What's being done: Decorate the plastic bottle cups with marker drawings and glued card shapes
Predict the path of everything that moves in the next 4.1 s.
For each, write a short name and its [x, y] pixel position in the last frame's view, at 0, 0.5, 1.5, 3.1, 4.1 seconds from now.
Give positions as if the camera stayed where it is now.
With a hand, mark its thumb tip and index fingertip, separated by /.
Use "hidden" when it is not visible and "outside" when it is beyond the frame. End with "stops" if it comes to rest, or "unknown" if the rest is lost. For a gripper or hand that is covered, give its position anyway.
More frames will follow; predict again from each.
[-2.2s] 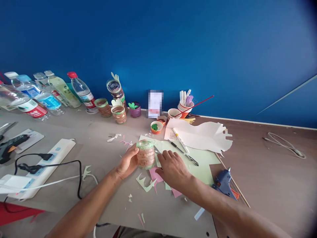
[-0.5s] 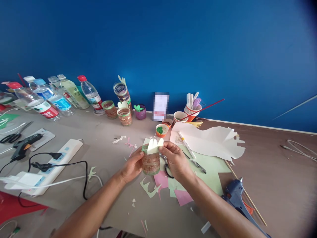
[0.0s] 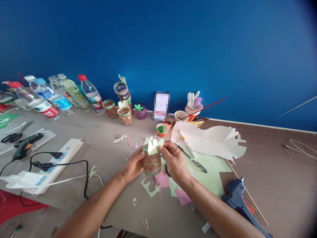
brown plastic bottle cup with green rim: [152, 161] [153, 162] [151, 161] hidden [138, 147]
pale green leaf-shaped card cutout: [155, 145] [154, 145] [154, 144] hidden [138, 131]
right hand: [160, 146]/[161, 150] [161, 147]/[162, 150] [154, 150]/[158, 141] [178, 145]/[179, 139] [175, 160]/[171, 162]

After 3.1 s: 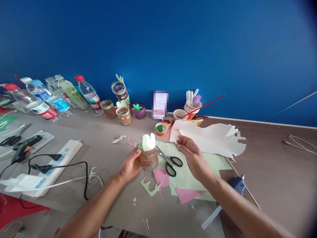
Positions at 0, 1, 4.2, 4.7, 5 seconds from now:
right hand: [177, 144]/[178, 138] [174, 159]/[170, 161] unknown

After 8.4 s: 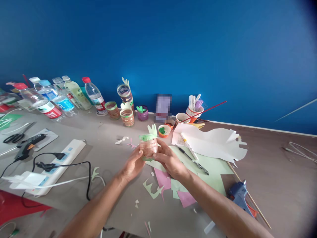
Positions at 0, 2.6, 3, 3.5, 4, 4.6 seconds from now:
black and clear pen: [194, 161] hidden [184, 182] [175, 176] [174, 179] [171, 180]

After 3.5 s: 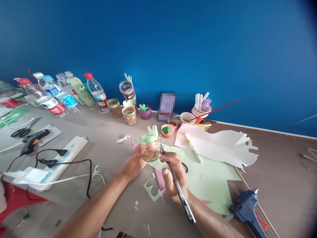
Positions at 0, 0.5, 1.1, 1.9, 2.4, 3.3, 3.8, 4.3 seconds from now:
black and clear pen: [177, 184] [176, 188] [173, 189] [172, 190] [172, 190] [162, 120] [170, 110] [167, 108]
right hand: [165, 170]/[161, 161] [164, 171]/[160, 166] [161, 173]/[159, 163] [160, 174]/[158, 164] [160, 174]/[157, 164] [163, 117]/[162, 110] [165, 109]/[178, 101] [161, 108]/[176, 100]

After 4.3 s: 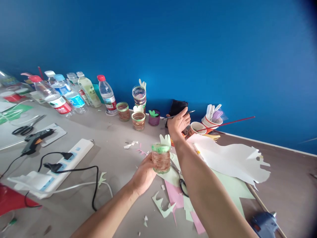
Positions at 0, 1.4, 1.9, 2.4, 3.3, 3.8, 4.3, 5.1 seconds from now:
black and clear pen: [178, 116] [174, 134] [183, 117] [174, 131] [173, 133] [174, 132] [176, 135] [174, 135]
right hand: [171, 115]/[187, 108] [175, 126]/[171, 123] [182, 114]/[181, 108] [175, 127]/[172, 124] [175, 128]/[171, 124] [173, 129]/[171, 126] [175, 127]/[174, 125] [170, 133]/[173, 126]

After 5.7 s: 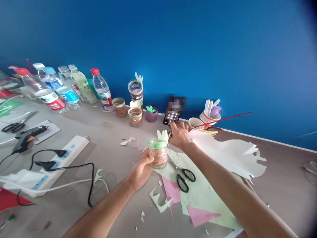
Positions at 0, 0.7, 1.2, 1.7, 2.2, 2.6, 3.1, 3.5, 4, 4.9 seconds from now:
black and clear pen: [170, 134] [171, 132] [170, 129] [169, 130] [173, 136] [178, 130] [178, 132] [174, 135] [176, 131] [171, 129]
right hand: [169, 135]/[168, 125] [165, 133]/[168, 125] [164, 129]/[167, 121] [165, 130]/[167, 121] [170, 134]/[172, 127] [174, 127]/[176, 121] [174, 130]/[174, 123] [171, 131]/[172, 124] [171, 128]/[173, 120] [169, 124]/[171, 114]

